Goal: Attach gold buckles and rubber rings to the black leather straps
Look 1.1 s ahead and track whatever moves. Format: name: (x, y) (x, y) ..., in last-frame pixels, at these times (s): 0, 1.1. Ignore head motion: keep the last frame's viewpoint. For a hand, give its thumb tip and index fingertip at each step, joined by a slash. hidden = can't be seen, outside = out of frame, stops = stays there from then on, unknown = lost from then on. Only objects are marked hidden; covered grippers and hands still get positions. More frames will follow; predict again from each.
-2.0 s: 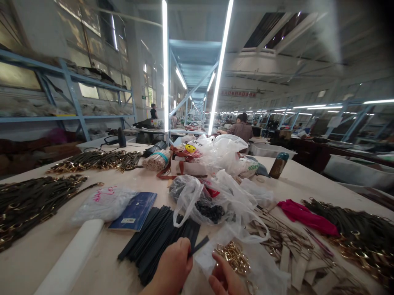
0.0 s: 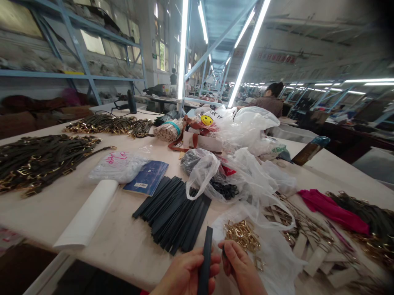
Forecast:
left hand: (207, 257)/(211, 247) (200, 280)/(209, 252)
right hand: (226, 244)/(218, 250) (223, 253)/(223, 252)

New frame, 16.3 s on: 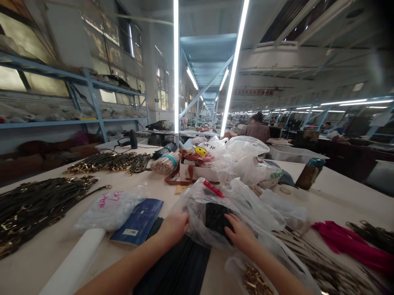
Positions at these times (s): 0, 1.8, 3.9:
right hand: (228, 226)/(224, 213) outside (224, 261)/(225, 270)

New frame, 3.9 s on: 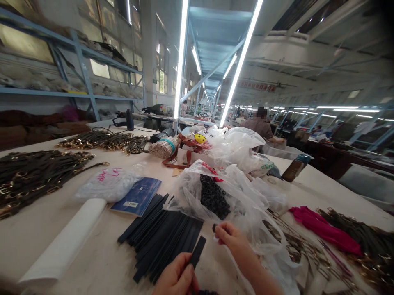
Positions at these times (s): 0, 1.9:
black leather strap: (196, 254) (203, 273)
right hand: (217, 227)/(217, 234) (214, 261)/(212, 260)

